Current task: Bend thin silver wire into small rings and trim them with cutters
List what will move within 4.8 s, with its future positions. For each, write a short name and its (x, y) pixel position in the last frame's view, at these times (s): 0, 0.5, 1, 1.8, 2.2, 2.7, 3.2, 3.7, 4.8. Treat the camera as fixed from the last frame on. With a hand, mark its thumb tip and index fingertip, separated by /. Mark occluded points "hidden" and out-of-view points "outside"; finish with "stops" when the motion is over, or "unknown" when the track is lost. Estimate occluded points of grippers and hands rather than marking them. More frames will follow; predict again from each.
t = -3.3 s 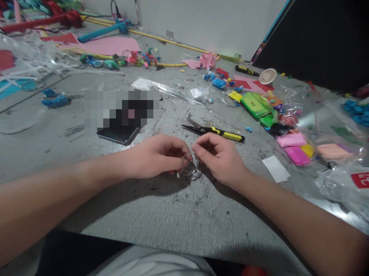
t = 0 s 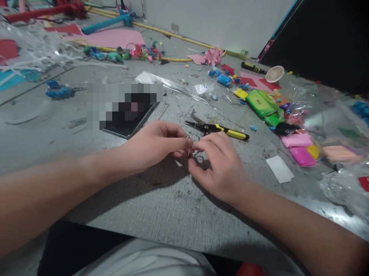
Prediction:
thin silver wire loop: (190, 148) (191, 149) (189, 153) (189, 151) (186, 148) (191, 144) (191, 142) (191, 136) (193, 128)
left hand: (194, 144)/(192, 150) (192, 148)/(189, 154) (193, 148)/(188, 157) (193, 143)/(188, 153) (192, 140)/(188, 151) (193, 137)/(192, 144) (192, 139)/(194, 144) (191, 135)/(193, 138) (194, 134)/(191, 139)
right hand: (194, 156)/(193, 155) (194, 158)/(192, 160) (190, 162)/(191, 168) (192, 163)/(191, 167) (193, 159)/(193, 164) (196, 152)/(196, 160) (198, 151)/(195, 155) (199, 144)/(202, 144) (200, 137)/(201, 140)

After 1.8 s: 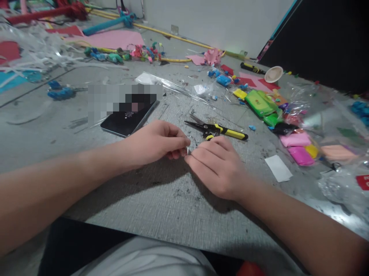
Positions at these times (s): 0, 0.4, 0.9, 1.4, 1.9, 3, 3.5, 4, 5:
thin silver wire loop: (188, 150) (185, 148) (191, 144) (190, 141) (190, 136) (192, 128) (190, 131) (191, 136) (187, 139)
left hand: (192, 142)/(187, 152) (191, 139)/(187, 150) (192, 136)/(191, 143) (191, 138)/(193, 143) (190, 134)/(192, 137) (193, 133)/(190, 138) (196, 138)/(193, 144) (197, 140)/(192, 146) (193, 139)/(192, 146)
right hand: (191, 161)/(190, 166) (192, 158)/(192, 163) (195, 152)/(195, 159) (197, 150)/(194, 154) (198, 143)/(201, 143) (199, 136)/(200, 140) (197, 142)/(201, 140) (198, 144)/(201, 148) (204, 148)/(197, 148)

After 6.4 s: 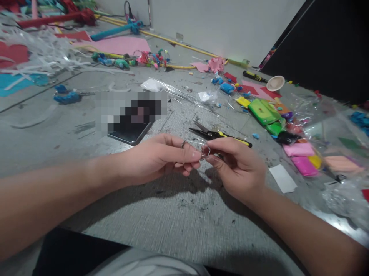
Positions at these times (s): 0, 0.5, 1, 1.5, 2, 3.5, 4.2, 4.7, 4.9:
thin silver wire loop: (197, 149) (194, 154) (191, 160) (188, 152) (190, 148) (189, 152) stops
left hand: (201, 157)/(200, 164) (201, 161)/(198, 167) (198, 173)/(195, 171) (196, 164)/(194, 155) (202, 159)/(194, 153) (198, 162)/(192, 159) (192, 165)/(190, 166) (196, 166)/(195, 164) (197, 163)/(195, 160)
right hand: (208, 159)/(207, 147) (208, 165)/(205, 161) (209, 172)/(201, 180) (202, 166)/(203, 159) (200, 157)/(200, 157) (197, 163)/(204, 163) (194, 167)/(201, 169) (197, 168)/(204, 168) (197, 165)/(201, 165)

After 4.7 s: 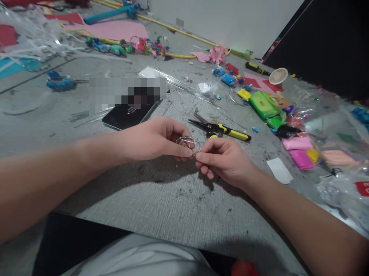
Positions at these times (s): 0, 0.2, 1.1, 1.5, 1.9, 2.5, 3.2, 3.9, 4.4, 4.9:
thin silver wire loop: (186, 146) (185, 143) (188, 145) (188, 142) (187, 142) (188, 143) (190, 145) (190, 140) (192, 148) (189, 137)
left hand: (194, 156)/(193, 154) (195, 153)/(193, 150) (194, 158)/(196, 152) (194, 155)/(192, 149) (194, 153)/(194, 149) (197, 153)/(196, 150) (199, 154)/(194, 149) (197, 150)/(194, 146) (200, 160)/(197, 154) (197, 145)/(204, 138)
right hand: (195, 157)/(201, 158) (195, 155)/(199, 155) (199, 157)/(200, 156) (199, 151)/(199, 146) (196, 148)/(200, 145) (196, 147)/(203, 144) (203, 152)/(205, 145) (202, 145)/(201, 140) (200, 151)/(202, 150) (196, 145)/(199, 142)

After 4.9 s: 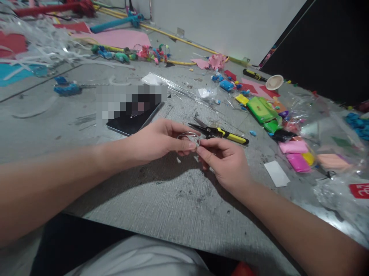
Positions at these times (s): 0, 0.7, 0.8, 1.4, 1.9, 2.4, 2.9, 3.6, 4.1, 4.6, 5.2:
thin silver wire loop: (189, 140) (190, 142) (190, 142) (191, 143) (193, 143) (193, 143) (194, 147) (192, 152) (193, 150) (187, 144) (189, 147)
left hand: (197, 148)/(203, 142) (198, 147)/(199, 137) (198, 148)/(199, 138) (198, 148)/(203, 137) (197, 146)/(204, 135) (196, 150)/(206, 138) (196, 156)/(205, 147) (193, 164)/(203, 159) (195, 159)/(206, 155) (196, 156)/(202, 149) (194, 159)/(197, 158)
right hand: (196, 148)/(198, 145) (196, 146)/(199, 144) (196, 147)/(198, 145) (197, 148)/(200, 147) (196, 147)/(201, 148) (198, 148)/(200, 144) (201, 154)/(196, 154) (201, 160)/(195, 164) (202, 160)/(193, 163) (202, 157)/(194, 157) (200, 159)/(192, 162)

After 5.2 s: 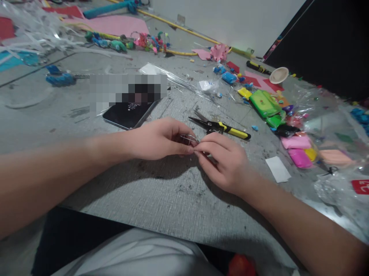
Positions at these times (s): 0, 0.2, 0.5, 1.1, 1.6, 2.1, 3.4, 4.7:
left hand: (194, 154)/(197, 152) (195, 154)/(198, 153) (195, 154)/(199, 152) (196, 152)/(197, 153) (194, 153)/(195, 153) (194, 155)/(194, 157) (198, 157)/(195, 159) (196, 152)/(197, 153)
right hand: (201, 154)/(192, 156) (202, 150)/(197, 156) (202, 153)/(204, 157) (199, 151)/(203, 156) (200, 153)/(201, 158) (199, 159)/(203, 169) (200, 163)/(199, 167) (204, 150)/(202, 155)

